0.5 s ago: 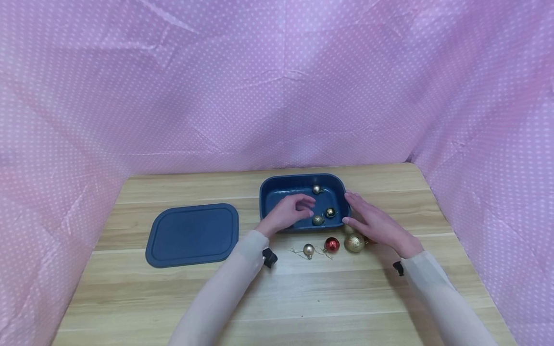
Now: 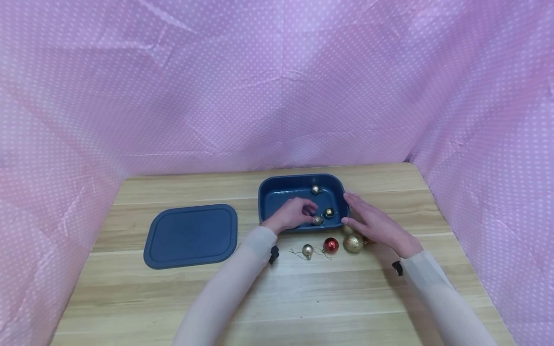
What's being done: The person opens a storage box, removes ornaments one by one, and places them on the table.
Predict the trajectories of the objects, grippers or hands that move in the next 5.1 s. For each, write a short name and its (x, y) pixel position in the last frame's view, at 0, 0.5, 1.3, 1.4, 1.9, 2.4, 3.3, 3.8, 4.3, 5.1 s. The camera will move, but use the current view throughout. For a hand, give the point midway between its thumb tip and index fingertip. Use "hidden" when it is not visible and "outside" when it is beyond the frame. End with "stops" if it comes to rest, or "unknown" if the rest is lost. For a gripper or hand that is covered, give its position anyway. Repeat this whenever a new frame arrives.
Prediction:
small glittery gold ornament: (317, 220) (316, 220) (316, 213) (316, 211) (310, 207) (302, 208) (286, 229) (282, 242) (281, 250) (285, 254)
left hand: (316, 216) (319, 221) (319, 214) (318, 212) (312, 208) (303, 210) (285, 231) (282, 246) (282, 254) (285, 255)

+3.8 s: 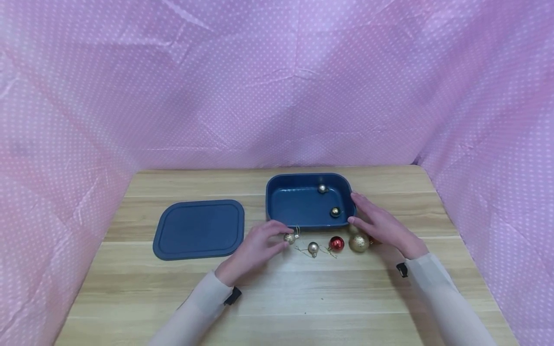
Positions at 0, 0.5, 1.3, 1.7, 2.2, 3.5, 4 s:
small glittery gold ornament: (289, 238) (288, 246) (292, 251) stops
left hand: (289, 242) (289, 250) (291, 252) (293, 253) (292, 251) (274, 205) unknown

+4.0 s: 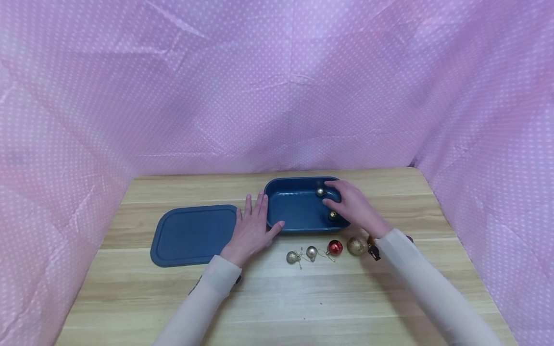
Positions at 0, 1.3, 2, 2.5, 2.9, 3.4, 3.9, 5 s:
small pale gold ornament: (319, 192) (316, 198) (316, 195) (322, 193) (326, 198) (331, 209) (332, 225) (326, 251)
right hand: (323, 192) (313, 198) (313, 195) (321, 193) (325, 198) (329, 210) (330, 227) (326, 255)

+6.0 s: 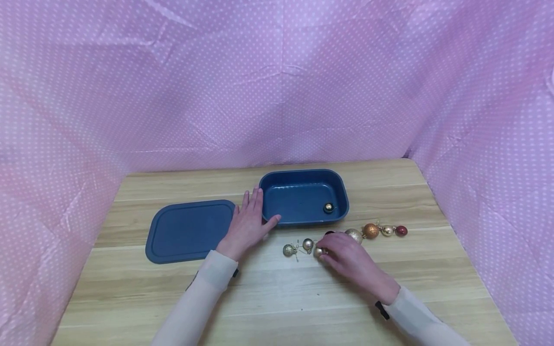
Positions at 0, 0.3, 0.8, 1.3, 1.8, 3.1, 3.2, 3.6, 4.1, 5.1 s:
right hand: (317, 256) (316, 258) (317, 260) (324, 247) (346, 210) (342, 214) stops

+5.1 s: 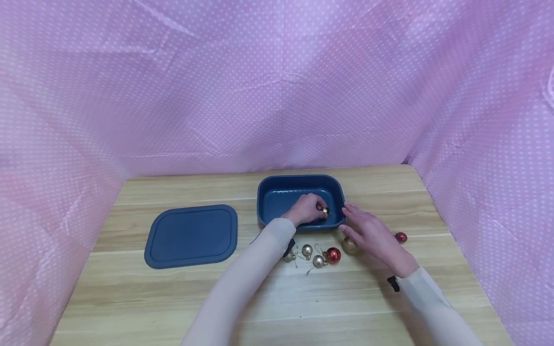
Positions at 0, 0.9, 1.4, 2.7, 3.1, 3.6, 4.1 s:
small shiny gold ornament: (325, 211) (323, 203) (326, 207) (306, 236) (300, 248) (297, 258) (298, 262)
left hand: (327, 214) (325, 204) (328, 207) (306, 239) (301, 252) (299, 262) (300, 266)

